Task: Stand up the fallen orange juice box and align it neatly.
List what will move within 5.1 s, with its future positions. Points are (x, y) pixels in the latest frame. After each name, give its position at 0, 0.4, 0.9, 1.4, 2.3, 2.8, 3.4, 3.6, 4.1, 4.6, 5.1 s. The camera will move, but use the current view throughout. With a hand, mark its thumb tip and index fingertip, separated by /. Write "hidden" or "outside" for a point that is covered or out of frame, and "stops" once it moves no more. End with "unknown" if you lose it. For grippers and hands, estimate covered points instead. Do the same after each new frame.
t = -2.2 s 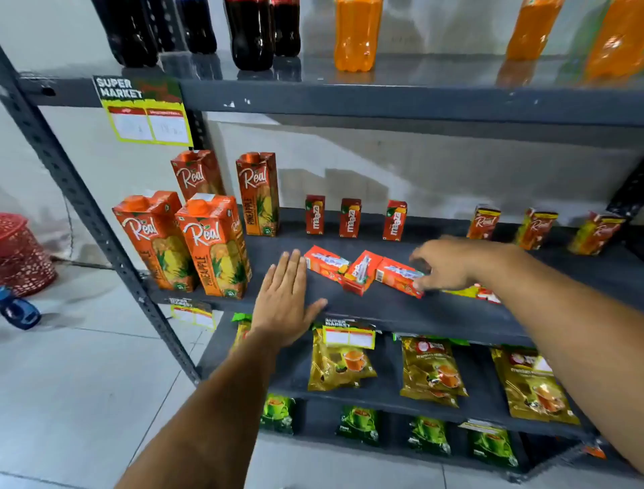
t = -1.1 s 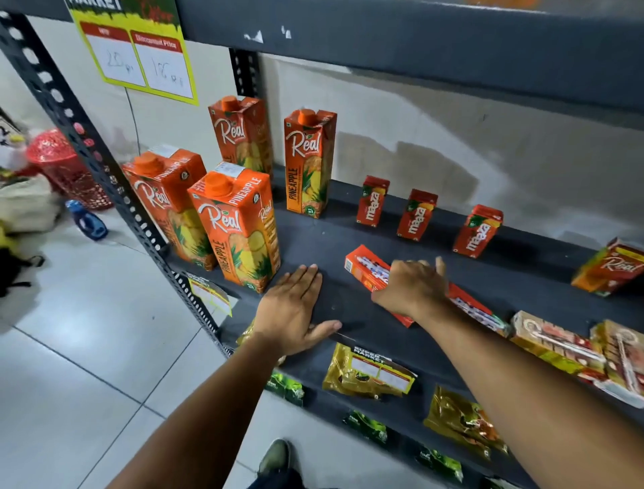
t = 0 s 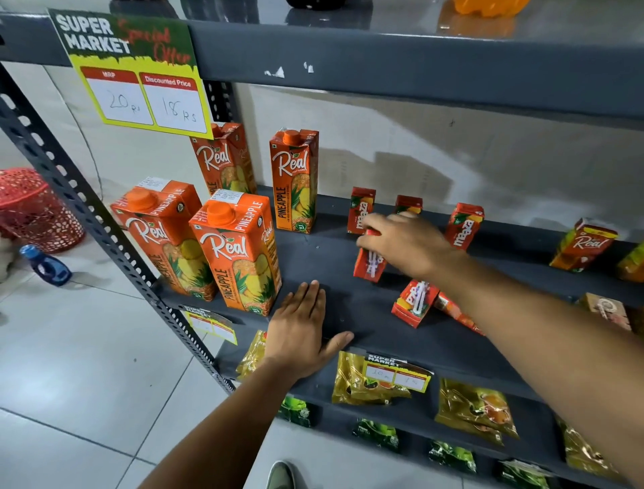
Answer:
left hand: (349, 328)/(318, 291) (348, 328)/(317, 289) (351, 326)/(320, 286) (332, 318)/(320, 296) stops
right hand: (375, 259)/(361, 237) (377, 268)/(349, 246) (383, 257)/(344, 239) (382, 257)/(341, 240) (359, 264)/(363, 244) (418, 248)/(398, 233) (432, 310)/(389, 289) (424, 310)/(387, 292) (425, 311)/(389, 285) (432, 304)/(403, 274) (431, 304)/(400, 279)

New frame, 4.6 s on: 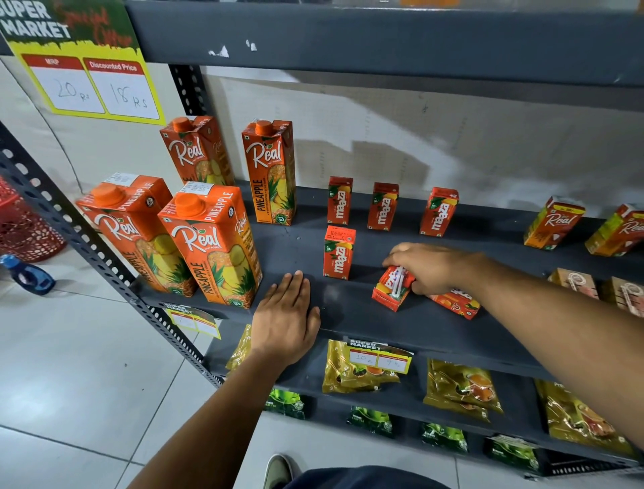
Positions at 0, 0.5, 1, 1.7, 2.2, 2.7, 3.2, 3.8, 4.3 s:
small orange Maaza juice box: (393, 286) (393, 286) (389, 273) (393, 253) (393, 256) stops
right hand: (411, 287)/(382, 260) (409, 288)/(379, 264) (396, 285)/(371, 261) (375, 249)/(401, 234) (431, 245)/(378, 227) (385, 254)/(408, 234) (394, 255)/(394, 241) (404, 253)/(401, 207) (459, 324)/(463, 287)

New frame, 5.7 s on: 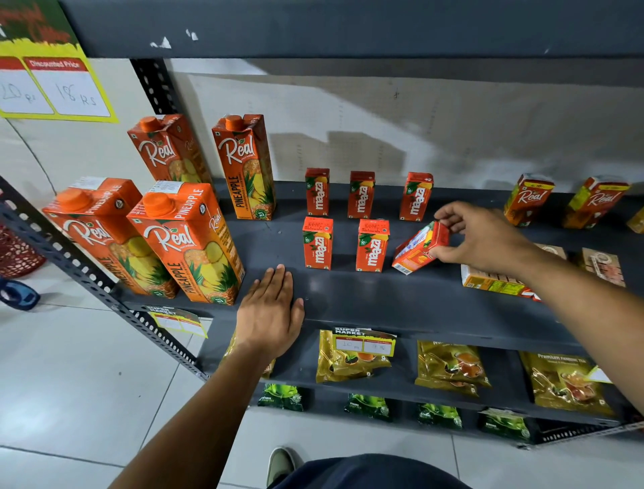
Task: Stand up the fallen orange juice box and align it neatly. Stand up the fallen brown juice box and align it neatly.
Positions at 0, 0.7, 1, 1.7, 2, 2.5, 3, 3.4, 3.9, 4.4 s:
small brown Real juice box: (495, 281) (495, 281) (495, 281) (495, 281) (495, 281) (495, 281) (495, 281) (499, 276) (513, 262) (514, 254)
left hand: (297, 299)/(283, 282) (296, 300)/(283, 281) (295, 300)/(283, 281) (296, 300)/(283, 282) (297, 299)/(284, 281) (318, 299)/(304, 273) (477, 315)/(457, 285) (474, 319)/(448, 289) (475, 319)/(448, 290) (472, 318)/(446, 294)
right hand: (430, 255)/(432, 220) (442, 233)/(415, 225) (433, 228)/(410, 217) (425, 238)/(431, 227) (427, 244)/(424, 228) (479, 227)/(469, 192) (568, 264)/(551, 230) (522, 288)/(507, 261) (513, 251)/(495, 246) (521, 250)/(497, 208)

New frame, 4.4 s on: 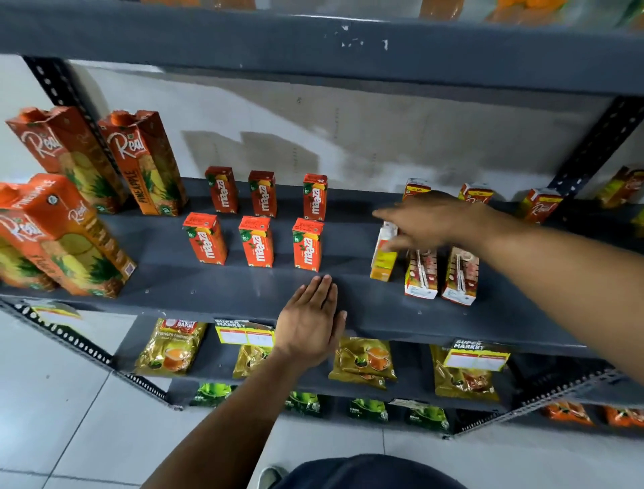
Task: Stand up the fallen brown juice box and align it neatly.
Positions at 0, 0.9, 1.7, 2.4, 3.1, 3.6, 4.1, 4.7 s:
small brown Real juice box: (422, 272) (422, 272) (438, 240) (433, 258) stops
small brown Real juice box: (462, 275) (462, 275) (462, 275) (462, 275) (462, 275) (476, 288) (510, 253) (501, 257)
left hand: (341, 310)/(329, 289) (366, 304)/(347, 277) stops
right hand: (385, 248)/(372, 209) (410, 249)/(425, 241) (426, 257)/(434, 229) (454, 252)/(419, 226) (468, 267)/(443, 215) (497, 298)/(475, 271) (518, 255)/(496, 231) (499, 260)/(491, 216)

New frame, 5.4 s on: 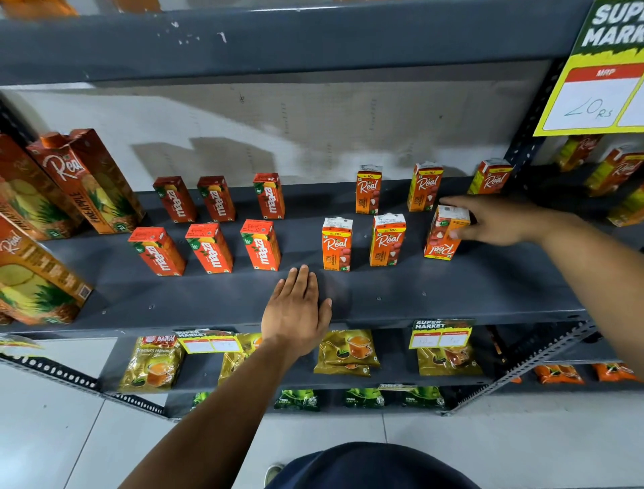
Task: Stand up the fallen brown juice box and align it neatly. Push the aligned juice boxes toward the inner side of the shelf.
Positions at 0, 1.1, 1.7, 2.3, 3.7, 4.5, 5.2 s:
small brown Real juice box: (337, 244) (337, 244) (337, 244) (337, 244) (421, 244) (445, 275) (459, 282)
small brown Real juice box: (387, 240) (387, 240) (387, 240) (387, 240) (451, 244) (479, 275) (497, 275)
small brown Real juice box: (446, 233) (464, 232) (449, 237) (449, 237) (490, 239) (527, 273) (521, 269)
left hand: (327, 297)/(310, 271) (327, 297)/(309, 273) (328, 297)/(310, 272) (327, 295)/(307, 267) (444, 257)/(419, 240) (470, 288)/(440, 269) (196, 272)/(159, 270)
right hand: (451, 237)/(438, 199) (448, 248)/(461, 234) (423, 224)/(427, 180) (500, 181)/(515, 166) (493, 212)/(473, 217) (530, 245)/(512, 246) (411, 277)/(405, 261)

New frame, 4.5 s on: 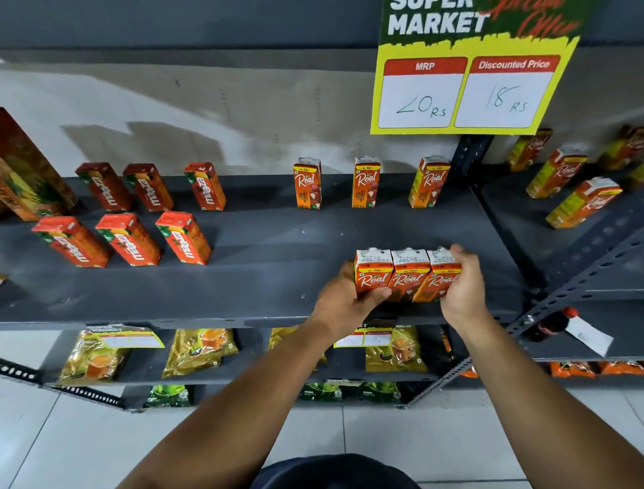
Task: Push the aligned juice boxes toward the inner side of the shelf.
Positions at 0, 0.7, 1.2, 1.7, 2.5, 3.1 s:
small orange Maaza juice box: (72, 241) (72, 241) (87, 238) (116, 244) (86, 283) (69, 281)
small orange Maaza juice box: (129, 239) (129, 239) (129, 239) (136, 242) (107, 281) (91, 282)
small orange Maaza juice box: (183, 238) (183, 238) (181, 238) (157, 240) (132, 282) (116, 283)
small brown Real juice box: (373, 273) (388, 281) stops
small brown Real juice box: (408, 274) (426, 275) stops
small brown Real juice box: (438, 275) (408, 273) hidden hidden hidden hidden
left hand: (389, 288)/(367, 268) (88, 266)/(58, 262) (61, 208)/(95, 213) (90, 216)/(118, 225) (48, 250)/(84, 250) (3, 242)/(75, 248)
right hand: (450, 246)/(435, 247) (311, 277)/(311, 260) (198, 204)/(185, 209) (179, 210)/(172, 219) (157, 252)/(152, 259) (155, 244)/(141, 250)

